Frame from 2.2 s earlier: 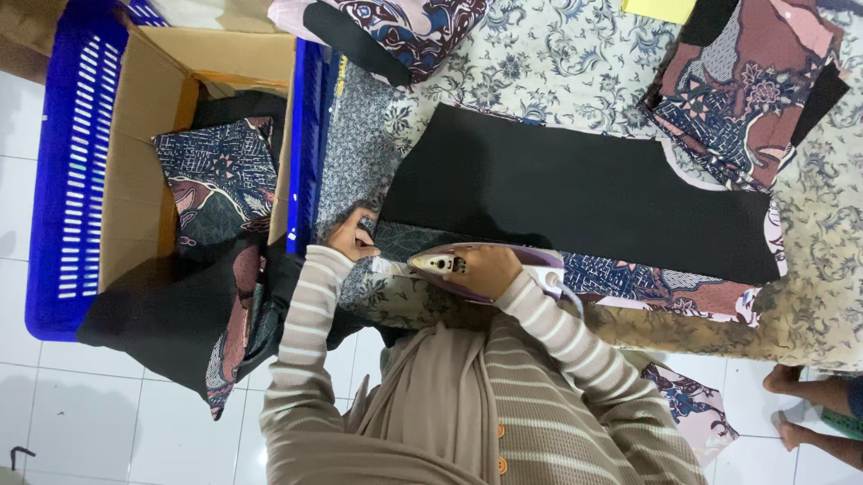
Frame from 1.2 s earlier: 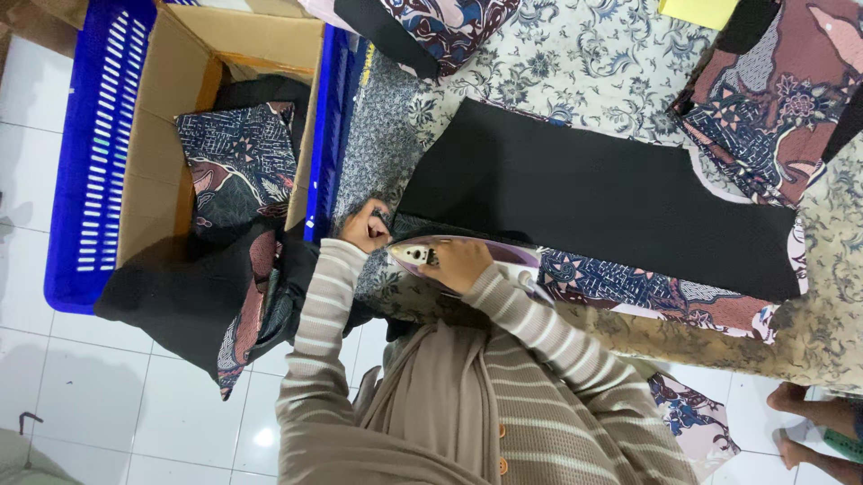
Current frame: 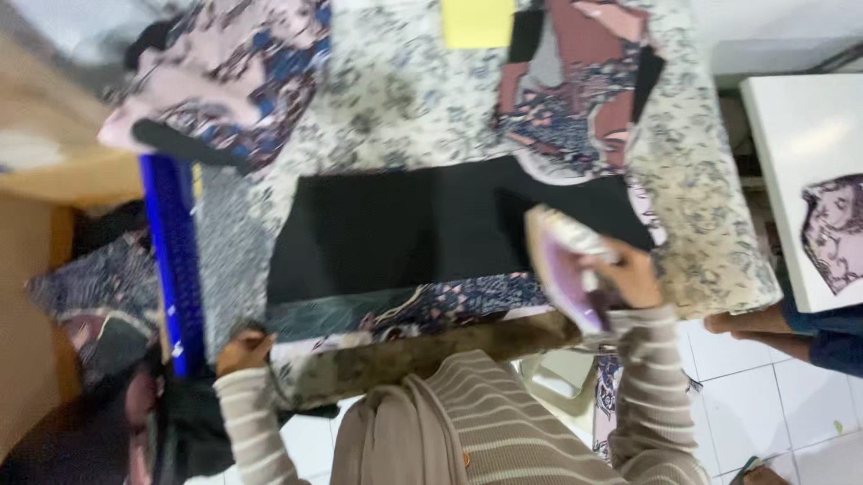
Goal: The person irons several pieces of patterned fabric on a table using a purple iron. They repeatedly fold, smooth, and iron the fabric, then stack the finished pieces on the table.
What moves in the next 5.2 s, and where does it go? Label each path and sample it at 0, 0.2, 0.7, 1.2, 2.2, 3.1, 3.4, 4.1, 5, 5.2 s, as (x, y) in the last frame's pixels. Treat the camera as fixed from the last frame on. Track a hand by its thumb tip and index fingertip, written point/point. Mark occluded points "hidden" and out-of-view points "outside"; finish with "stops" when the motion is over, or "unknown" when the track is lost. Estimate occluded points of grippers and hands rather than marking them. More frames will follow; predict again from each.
purple and white iron: (573, 267) (807, 220) (813, 242) (840, 223) stops
black and batik garment piece: (452, 242) (506, 236) (596, 231) (601, 250) outside (634, 55) stops
black and batik garment piece: (88, 438) (88, 438) (88, 438) (88, 438) (88, 438) (88, 438) (88, 438) outside (295, 326) (363, 281)
left hand: (280, 329)/(265, 330) (320, 282)/(302, 269) (715, 279)/(713, 251) (516, 308)/(476, 276) outside (447, 198)/(441, 169) (358, 340)/(330, 333) (151, 465)/(123, 470) (269, 420)/(240, 373) (412, 365)/(396, 313)
right hand: (585, 263)/(593, 241) (755, 234)/(804, 222) (734, 255)/(791, 261) (613, 259)/(614, 242) outside (570, 226)/(567, 209) (480, 318)/(468, 310) (314, 367)/(304, 360) (454, 214)/(453, 211) (557, 248)/(576, 234)

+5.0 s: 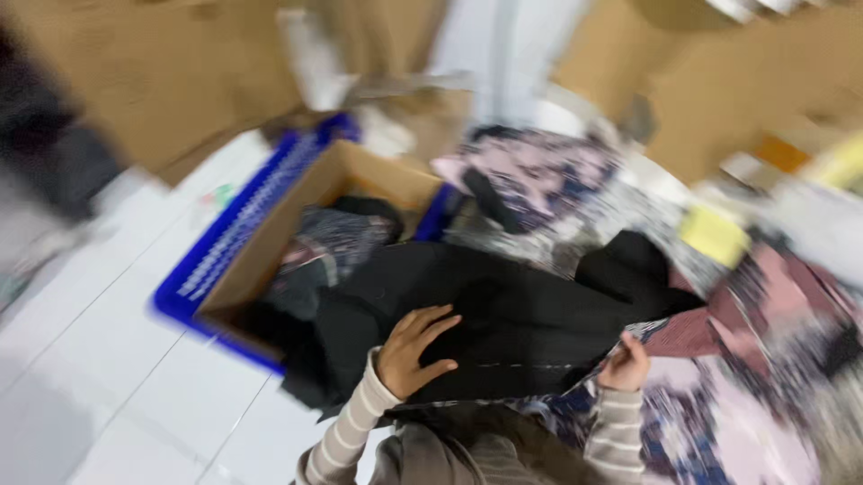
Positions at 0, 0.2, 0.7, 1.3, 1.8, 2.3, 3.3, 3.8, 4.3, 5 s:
black and batik garment piece: (485, 323) (526, 330) (532, 342) (756, 341) (669, 344) (676, 385) (706, 368) (714, 377) (710, 363) (742, 371)
left hand: (453, 370)/(454, 325) (516, 421)/(527, 371) (491, 424)/(524, 400) (495, 258)/(511, 250) (478, 326)/(503, 324) (478, 333)/(503, 338) (508, 340)/(506, 328) (506, 344)/(510, 333) (506, 298)/(493, 305) (773, 454)/(781, 431)
right hand: (616, 328)/(616, 326) (683, 413)/(706, 413) (665, 419)/(658, 401) outside outside/(797, 462) outside (832, 450)/(849, 453) (817, 471)/(812, 455) (833, 464)/(837, 462) outside

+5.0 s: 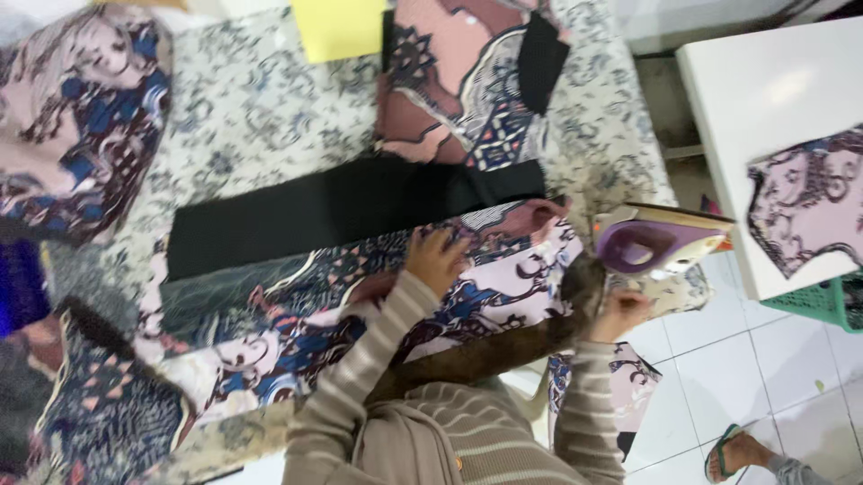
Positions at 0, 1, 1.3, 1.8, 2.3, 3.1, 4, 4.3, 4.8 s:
purple and white iron: (658, 241) (576, 304) (584, 303) (580, 307) (539, 292) (415, 320) (191, 399) (137, 417) (141, 414)
black and batik garment piece: (364, 242) (366, 274) (371, 269) (366, 269) (362, 268) (348, 263) (325, 281) (329, 272) (329, 272)
left hand: (462, 266)/(458, 239) (485, 290)/(486, 234) (455, 288)/(446, 235) (453, 288)/(446, 235) (383, 301)/(371, 265) (178, 380)/(127, 400) (156, 405)/(155, 408) (108, 435)/(94, 426) outside
right hand: (605, 288)/(629, 292) (573, 321)/(577, 291) (574, 320)/(580, 289) (577, 318)/(583, 288) (536, 310)/(529, 277) (416, 332)/(406, 301) (234, 399)/(221, 363) (180, 421)/(168, 387) (161, 428)/(155, 402)

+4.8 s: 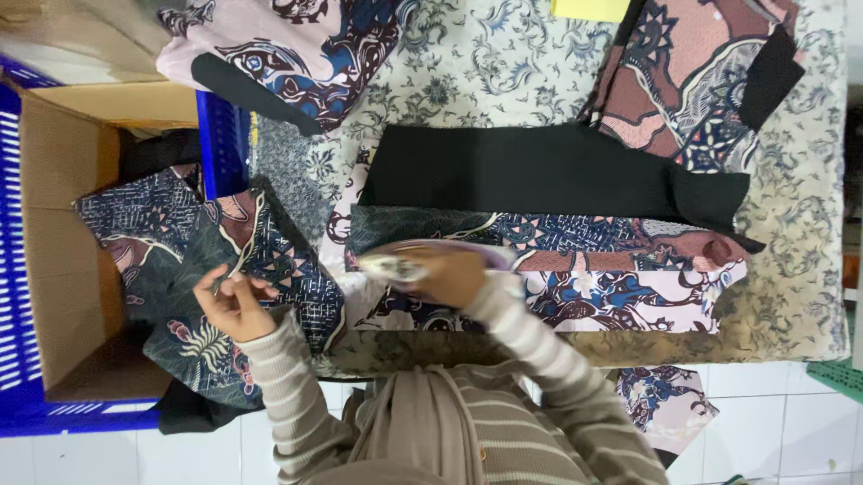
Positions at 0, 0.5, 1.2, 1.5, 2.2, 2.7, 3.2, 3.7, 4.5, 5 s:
purple and white iron: (434, 268) (701, 304) outside outside outside outside outside outside outside (860, 322)
black and batik garment piece: (546, 202) (546, 202) (567, 210) (552, 215) (571, 201) (571, 201) (574, 223) (590, 235) (582, 225) (574, 219)
left hand: (239, 273)/(226, 268) (318, 244)/(309, 238) (637, 252)/(642, 220) (646, 265)/(642, 243) (453, 253)/(451, 233) (393, 253)/(377, 237) (418, 262)/(405, 232) (720, 348)/(747, 308) (678, 298)/(693, 267) (643, 300)/(632, 278)
right hand: (404, 286)/(400, 261) (703, 309)/(703, 282) outside (846, 337)/(845, 333) (748, 283)/(745, 280) (788, 275)/(787, 260) (769, 294)/(783, 305) outside (802, 329)/(827, 307) (755, 324)/(783, 305)

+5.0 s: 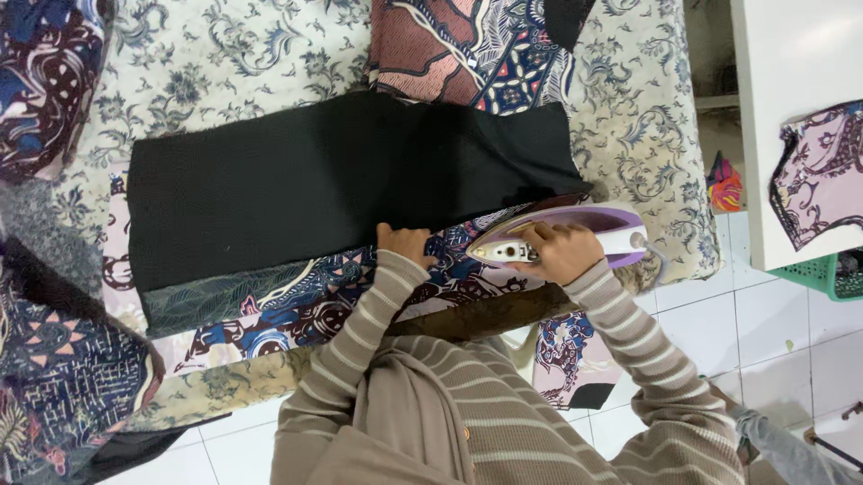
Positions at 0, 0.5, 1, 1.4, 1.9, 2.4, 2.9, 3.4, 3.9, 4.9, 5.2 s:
purple and white iron: (556, 241) (486, 255) (421, 274) (355, 286) (261, 336) (148, 374) (61, 415) outside (5, 446) (458, 262) (617, 248)
black and batik garment piece: (353, 205) (352, 201) (342, 194) (328, 195) (307, 198) (285, 204) (263, 216) (241, 227) (232, 235) (287, 220) (384, 191)
left hand: (436, 265)/(421, 247) (394, 275)/(378, 264) (298, 295)/(280, 280) (300, 297)/(284, 284) (198, 330)/(177, 320) (182, 330)/(167, 319) (124, 361)/(114, 353) (121, 361)/(112, 357) (109, 356)/(103, 355) (165, 314)/(165, 312) (474, 239)/(459, 215)
right hand: (511, 262)/(530, 235) (451, 277)/(471, 247) (407, 289)/(418, 256) (355, 295)/(373, 261) (294, 327)/(305, 290) (222, 352)/(230, 311) (162, 378)/(173, 337) (134, 394)/(141, 353) (126, 403)/(127, 359) (543, 204)/(561, 201) (640, 218)/(664, 221)

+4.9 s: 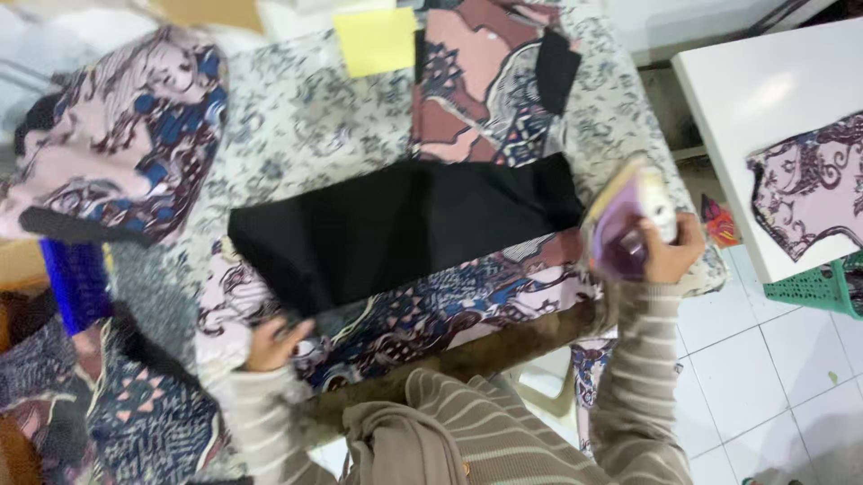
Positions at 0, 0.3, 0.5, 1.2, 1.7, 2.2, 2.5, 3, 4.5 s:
purple and white iron: (631, 218) (685, 238) (682, 240) (674, 228) stops
black and batik garment piece: (411, 249) (500, 218) (532, 234) (515, 231) (543, 296) outside (537, 61) (481, 105) (481, 105)
navy and green batik garment piece: (115, 404) (115, 404) (115, 404) (115, 404) (115, 404) (115, 404) (115, 404) (115, 404) (338, 307)
left hand: (313, 326)/(310, 326) (574, 261)/(556, 244) (587, 278)/(586, 250) (441, 301)/(422, 280) (456, 328)/(482, 301) (485, 3)/outside (463, 123)/(462, 111) (355, 340)/(330, 325) (304, 404)/(274, 357)
right hand: (640, 225)/(656, 223) (730, 240)/(752, 245) (718, 248)/(745, 240) (567, 290)/(583, 268) (538, 274)/(520, 268) outside (605, 135)/(596, 113) (464, 248)/(456, 226) (393, 317)/(367, 278)

